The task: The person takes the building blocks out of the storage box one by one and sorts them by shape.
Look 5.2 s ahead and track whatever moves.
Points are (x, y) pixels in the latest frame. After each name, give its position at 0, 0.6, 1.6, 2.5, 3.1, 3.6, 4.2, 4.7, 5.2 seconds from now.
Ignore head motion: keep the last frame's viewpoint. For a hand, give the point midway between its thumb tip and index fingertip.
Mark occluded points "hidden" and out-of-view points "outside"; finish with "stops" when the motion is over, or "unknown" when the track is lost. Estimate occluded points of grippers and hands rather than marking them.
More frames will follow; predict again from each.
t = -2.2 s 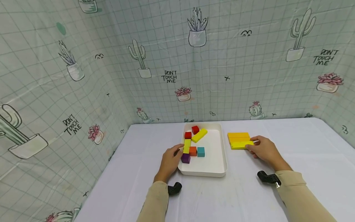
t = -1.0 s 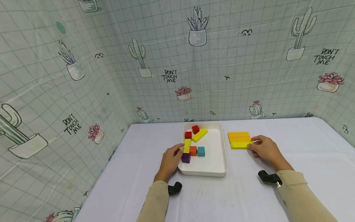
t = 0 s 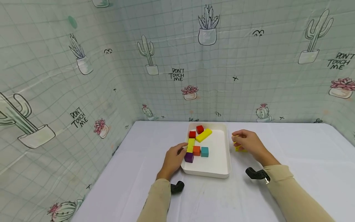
long yellow block: (204, 135) (204, 135) (204, 135) (203, 137) (204, 137) (204, 137) (201, 134) (208, 134) (221, 139)
right hand: (232, 135) (212, 131) (208, 131) (207, 134) (208, 135) (208, 133) (206, 131) (214, 132) (226, 133)

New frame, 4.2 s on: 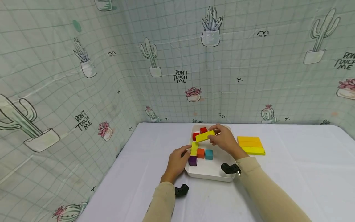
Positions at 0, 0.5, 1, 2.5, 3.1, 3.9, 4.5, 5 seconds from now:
long yellow block: (205, 136) (212, 136) (226, 141) (250, 147) (258, 152) (259, 157) (260, 159) (261, 160)
right hand: (209, 133) (218, 133) (231, 135) (254, 141) (261, 145) (262, 151) (263, 156) (263, 156)

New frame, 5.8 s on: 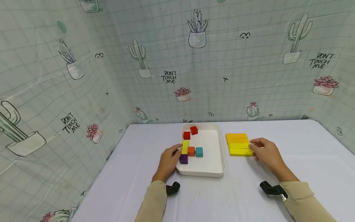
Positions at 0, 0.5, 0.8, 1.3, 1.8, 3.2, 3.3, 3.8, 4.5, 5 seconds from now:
long lemon-yellow block: (185, 147) (185, 147) (185, 147) (185, 147) (185, 147) (185, 149) (185, 149) (184, 152) (183, 157) (184, 155)
right hand: (249, 143) (225, 138) (214, 134) (201, 133) (194, 135) (188, 145) (188, 145) (186, 147) stops

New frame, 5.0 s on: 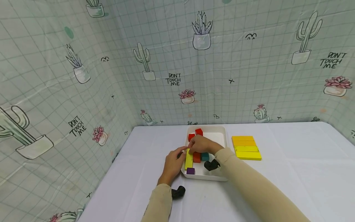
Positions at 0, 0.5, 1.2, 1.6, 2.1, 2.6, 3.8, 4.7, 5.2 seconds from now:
long lemon-yellow block: (189, 158) (190, 155) (195, 149) (204, 146) (209, 144) (218, 142) (247, 150) (250, 159) (251, 163)
right hand: (190, 150) (191, 145) (199, 138) (210, 137) (215, 137) (224, 139) (251, 146) (255, 156) (254, 160)

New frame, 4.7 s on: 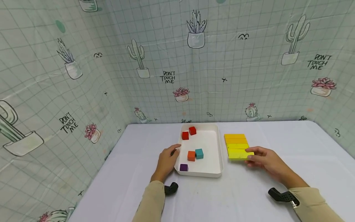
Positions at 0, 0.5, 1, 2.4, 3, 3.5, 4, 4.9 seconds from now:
right hand: (246, 153) (245, 157) (246, 159) (245, 152) (218, 142) (205, 141) (199, 146) (201, 153)

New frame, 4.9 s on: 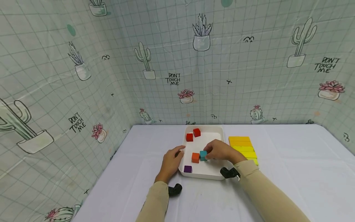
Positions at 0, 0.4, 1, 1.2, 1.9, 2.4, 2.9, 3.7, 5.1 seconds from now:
teal cube: (204, 155) (204, 150) (217, 142) (224, 143) (238, 155) (237, 166) (238, 170) stops
right hand: (205, 155) (205, 149) (218, 141) (225, 141) (239, 153) (238, 163) (238, 168) (239, 169) (213, 148)

